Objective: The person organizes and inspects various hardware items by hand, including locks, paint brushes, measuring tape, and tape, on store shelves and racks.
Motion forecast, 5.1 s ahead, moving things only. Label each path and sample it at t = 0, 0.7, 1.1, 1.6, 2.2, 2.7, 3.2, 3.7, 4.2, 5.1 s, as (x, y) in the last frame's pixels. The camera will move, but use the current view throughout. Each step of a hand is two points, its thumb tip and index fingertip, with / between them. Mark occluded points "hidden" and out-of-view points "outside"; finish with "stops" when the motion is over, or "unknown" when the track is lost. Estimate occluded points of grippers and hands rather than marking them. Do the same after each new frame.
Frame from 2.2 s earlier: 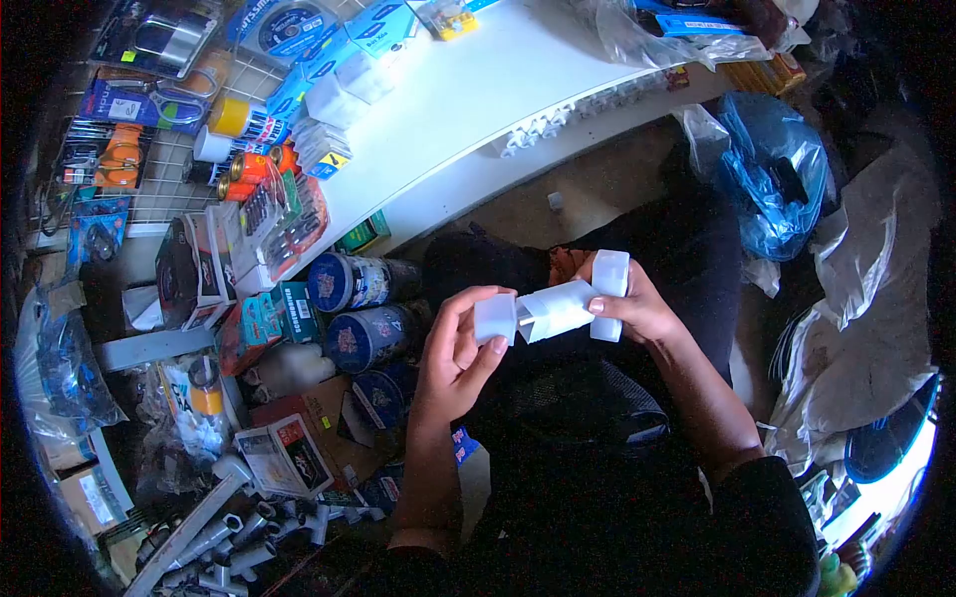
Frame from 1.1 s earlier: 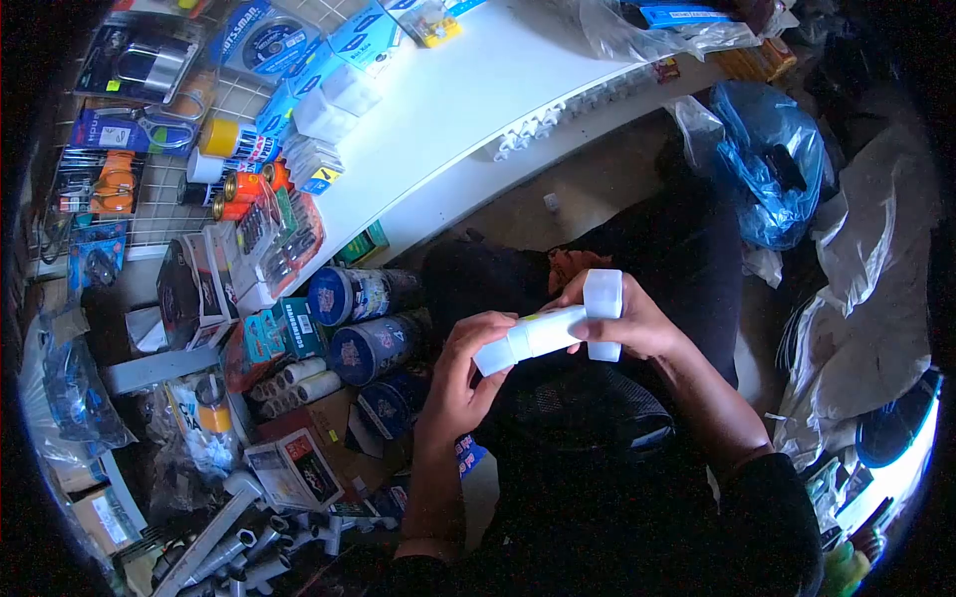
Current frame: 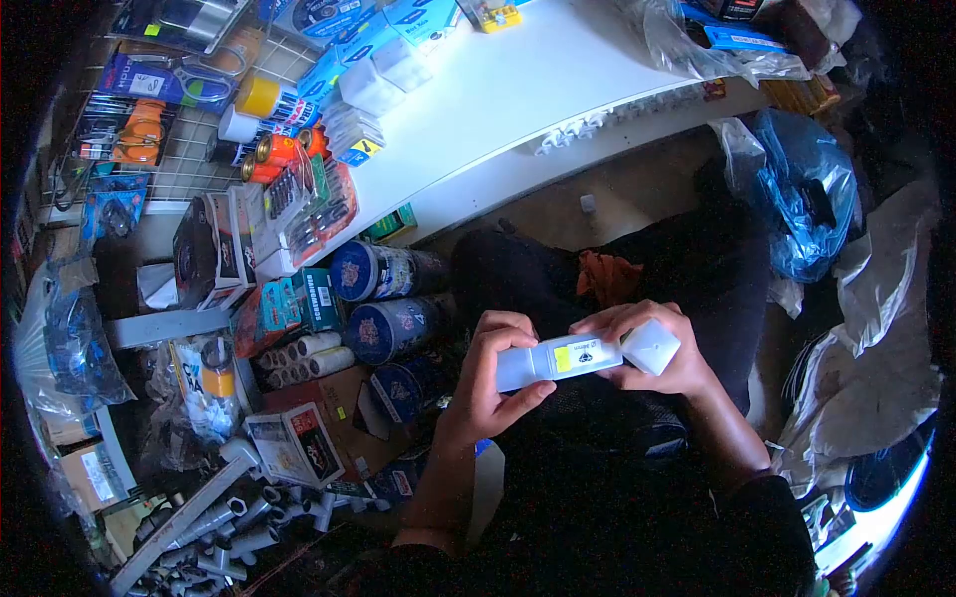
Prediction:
translucent plastic case with yellow sticker: (559, 360) (563, 358) (564, 345) (558, 311) (562, 312) (539, 297) (510, 171) (431, 32) (427, 41) (427, 41)
translucent plastic case: (650, 348) (643, 348) (640, 327) (624, 318) (625, 314) (604, 324) (599, 285) (594, 266) (575, 142) (448, 27)
left hand: (558, 383)/(532, 339) (570, 385)/(546, 334) (568, 375)/(545, 319) (534, 321)/(515, 264) (556, 328)/(519, 257) (509, 282)/(497, 251) (501, 176)/(466, 131) (431, 45)/(424, 15) (487, 225)/(483, 214) (494, 250)/(488, 244)
right hand: (601, 378)/(609, 340) (594, 379)/(601, 342) (597, 363)/(601, 321) (601, 331)/(589, 305) (592, 336)/(592, 307) (595, 300)/(574, 304) (599, 275)/(589, 258) (596, 272)/(595, 248) (582, 162)/(584, 122) (459, 46)/(467, 34)

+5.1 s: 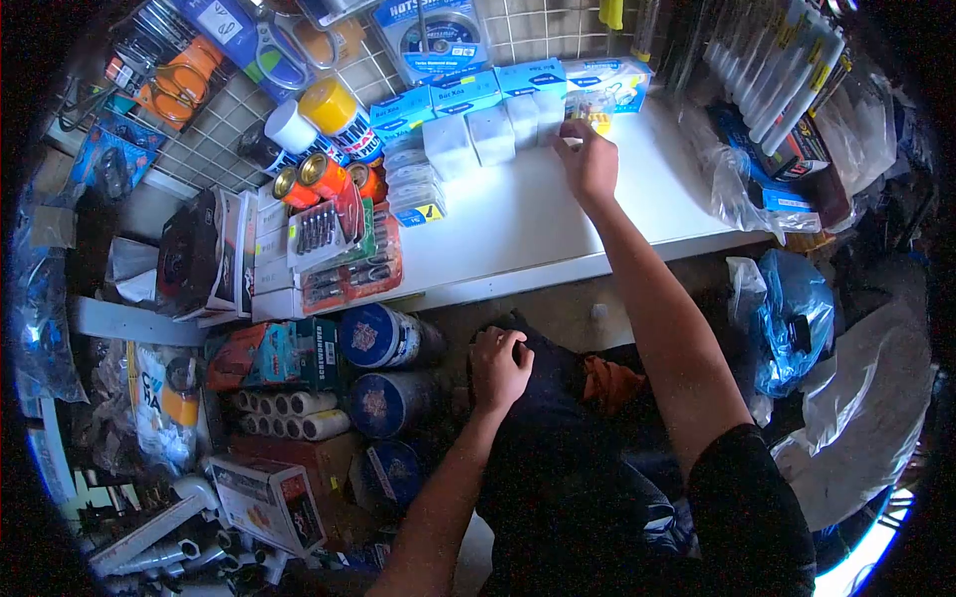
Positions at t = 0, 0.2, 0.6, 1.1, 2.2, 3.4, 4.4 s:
small translucent plastic case: (599, 312) (599, 312) (601, 312) (582, 325) (571, 116) stops
left hand: (523, 347)/(520, 340) (523, 346)/(521, 342) (523, 342)/(521, 338) (522, 344)/(519, 340) (515, 345)/(520, 341) (602, 374)/(605, 367) (606, 381)/(606, 362)
right hand: (555, 141)/(564, 131) (560, 141)/(564, 129) (605, 317)/(600, 296) (597, 339)/(584, 310) (569, 140)/(579, 128) (757, 427)/(769, 413) (668, 334)/(668, 326)

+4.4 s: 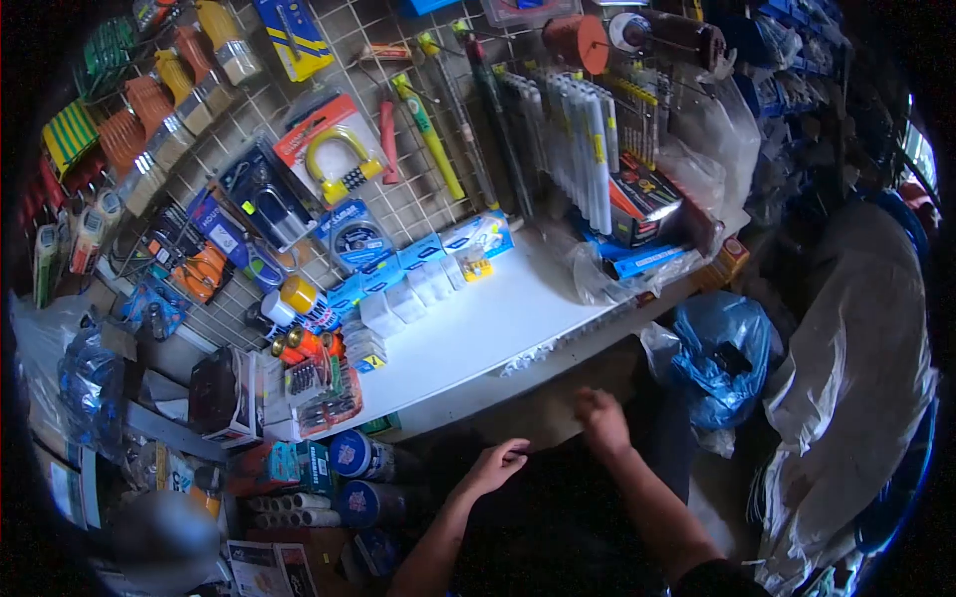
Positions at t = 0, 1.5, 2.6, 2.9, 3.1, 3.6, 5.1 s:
orange cloth: hidden (549, 462) (550, 463) (521, 438) (484, 442) (452, 465) (428, 495)
yellow U-lock in red and white pack: (335, 154) (346, 155) (338, 275) (433, 464) (424, 463) (441, 433) (448, 447)
left hand: (527, 459)/(527, 446) (330, 177)/(327, 177) (270, 313)/(294, 272) (403, 484)/(419, 458) (388, 486)/(419, 456) (400, 475)/(440, 441) (409, 495)/(442, 453)
right hand: (579, 411)/(578, 405) (546, 460)/(551, 455) (543, 451)/(546, 453) (536, 428)/(522, 423) (516, 447)/(496, 428) (468, 517)/(436, 509) (447, 539)/(423, 530)

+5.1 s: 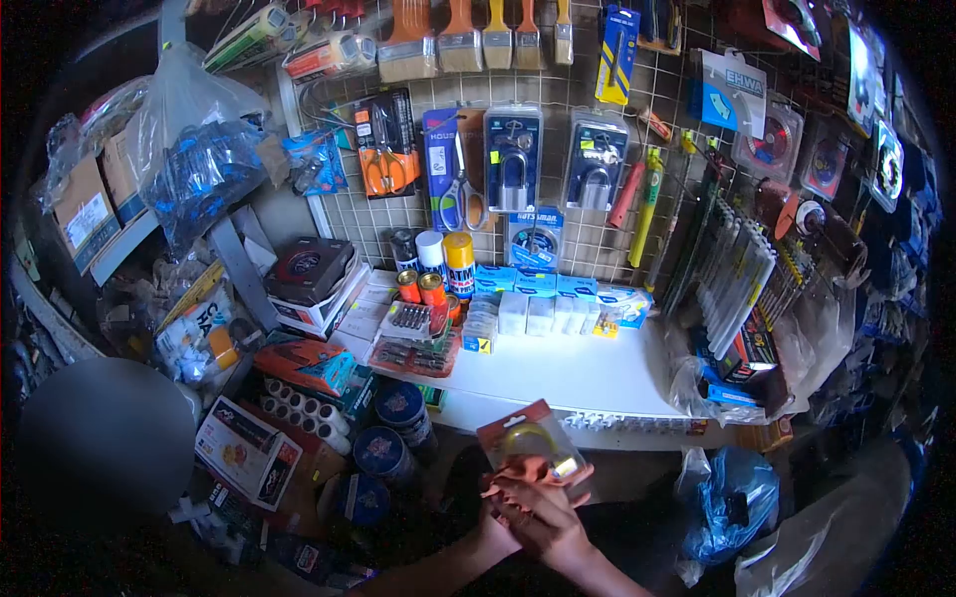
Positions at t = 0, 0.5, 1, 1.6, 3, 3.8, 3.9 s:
orange cloth: (526, 475) (554, 456) (543, 488) (551, 452) (578, 419) (646, 486) (644, 475)
yellow U-lock in red and white pack: (533, 448) (503, 456) (521, 452) (508, 463) (584, 507) (634, 462) (617, 464)
left hand: (499, 467)/(550, 447) (498, 470)/(525, 454) (497, 469)/(537, 482) (518, 491)/(516, 461) (604, 492)/(605, 426) (615, 555)/(636, 495) (612, 529)/(625, 475)
right hand: (509, 520)/(502, 501) (561, 473)/(565, 449) (510, 517)/(516, 497) (551, 478)/(555, 451) (612, 490)/(577, 471) (659, 486)/(634, 460) (653, 488)/(620, 465)

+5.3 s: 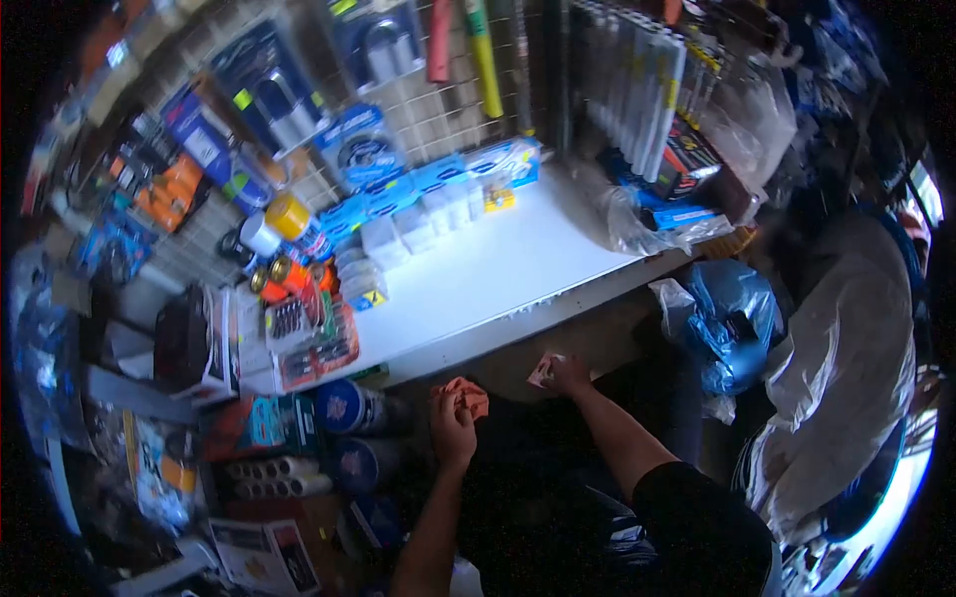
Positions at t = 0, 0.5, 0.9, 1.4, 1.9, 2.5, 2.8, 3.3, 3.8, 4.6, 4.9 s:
orange cloth: (465, 397) (461, 399) (547, 425) (553, 432) hidden hidden hidden (582, 407) (598, 434) (543, 511) (500, 463)
yellow U-lock in red and white pack: (547, 372) (567, 370) (557, 370) stops
silver padlock in dark blister pack: (376, 37) (376, 37) (376, 37) (376, 37) (376, 37) (384, 20) (380, 40) (484, 256) (551, 413) (536, 430) (468, 419)
left hand: (463, 404)/(458, 392) (463, 409)/(451, 393) (559, 434)/(545, 403) (552, 432)/(544, 408) (450, 280)/(448, 281) (392, 43)/(385, 49) (362, 62)/(366, 55) (439, 276)/(439, 266) (523, 424)/(532, 411) (512, 454)/(533, 402) (450, 449)/(498, 399)
right hand: (542, 382)/(554, 359) (524, 374)/(526, 354) (547, 409)/(536, 406) (550, 435)/(544, 430) (565, 415)/(566, 409) (538, 412)/(541, 410) (553, 406)/(546, 397) (581, 392)/(579, 389) (599, 411)/(592, 347) (531, 449)/(502, 415) (506, 518)/(489, 481)

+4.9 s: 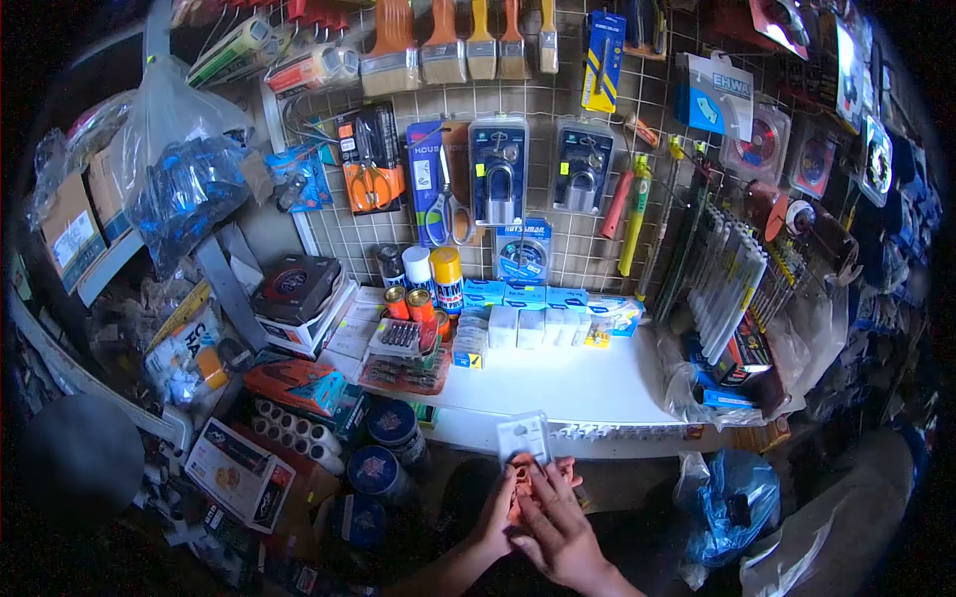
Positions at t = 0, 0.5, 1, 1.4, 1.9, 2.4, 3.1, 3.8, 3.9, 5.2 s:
orange cloth: (538, 487) (558, 486) (550, 518) (543, 541) (533, 531) (522, 472) (550, 467) (600, 501) (594, 460) hidden
silver padlock in dark blister pack: (526, 455) (528, 491) (553, 503) (538, 475) (543, 483) (514, 489) (533, 505) (591, 503) (604, 507) (560, 490)
left hand: (505, 467)/(550, 454) (519, 491)/(540, 481) (538, 498)/(554, 491) (523, 472)/(565, 444) (519, 497)/(557, 443) (484, 477)/(529, 446) (511, 495)/(538, 466) (587, 526)/(591, 460) (610, 525)/(612, 461) (498, 475)/(491, 452)
right hand: (516, 533)/(525, 495) (559, 479)/(555, 460) (577, 456)/(574, 445) (560, 514)/(561, 499) (539, 535)/(539, 491) (534, 496)/(538, 459) (553, 513)/(559, 478) (580, 520)/(594, 475) (609, 510)/(597, 475) (555, 508)/(563, 476)

